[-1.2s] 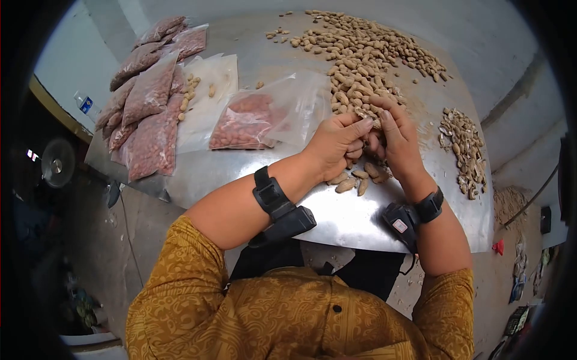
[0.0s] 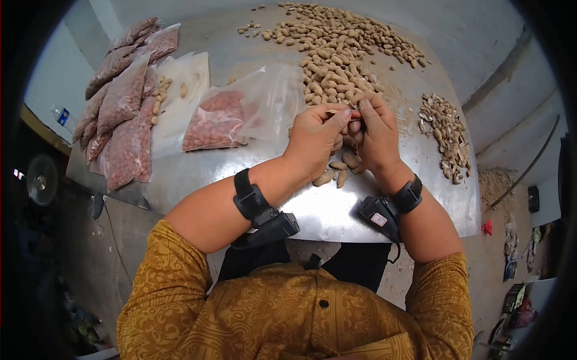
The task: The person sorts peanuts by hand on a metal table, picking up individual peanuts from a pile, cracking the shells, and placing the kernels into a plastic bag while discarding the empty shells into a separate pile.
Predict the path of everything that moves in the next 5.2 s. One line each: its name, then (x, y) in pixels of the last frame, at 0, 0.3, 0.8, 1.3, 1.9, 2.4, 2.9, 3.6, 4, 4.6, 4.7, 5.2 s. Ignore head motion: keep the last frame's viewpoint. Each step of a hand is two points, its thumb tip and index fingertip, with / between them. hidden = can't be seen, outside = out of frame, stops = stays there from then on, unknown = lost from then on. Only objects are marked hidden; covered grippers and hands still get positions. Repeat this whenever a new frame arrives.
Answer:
peanut pod with split shell: (352, 109) (344, 103) (383, 84) hidden hidden hidden hidden hidden hidden hidden hidden hidden
left hand: (347, 109)/(353, 116) (334, 103)/(340, 113) (331, 101)/(341, 110) (368, 123)/(365, 142) (266, 103)/(266, 102) (338, 106)/(354, 108) (360, 113)/(357, 101) (345, 100)/(350, 103) (351, 108)/(353, 111) (350, 109)/(351, 101) (350, 109)/(350, 99) (344, 108)/(347, 101)
right hand: (360, 103)/(351, 100) (353, 104)/(347, 99) (384, 87)/(385, 79) (406, 85)/(409, 83) (375, 109)/(372, 98) (354, 125)/(347, 114) (364, 113)/(359, 102) (357, 111)/(352, 93) (358, 106)/(349, 95) (359, 105)/(347, 90) (359, 105)/(347, 89) (353, 109)/(344, 94)

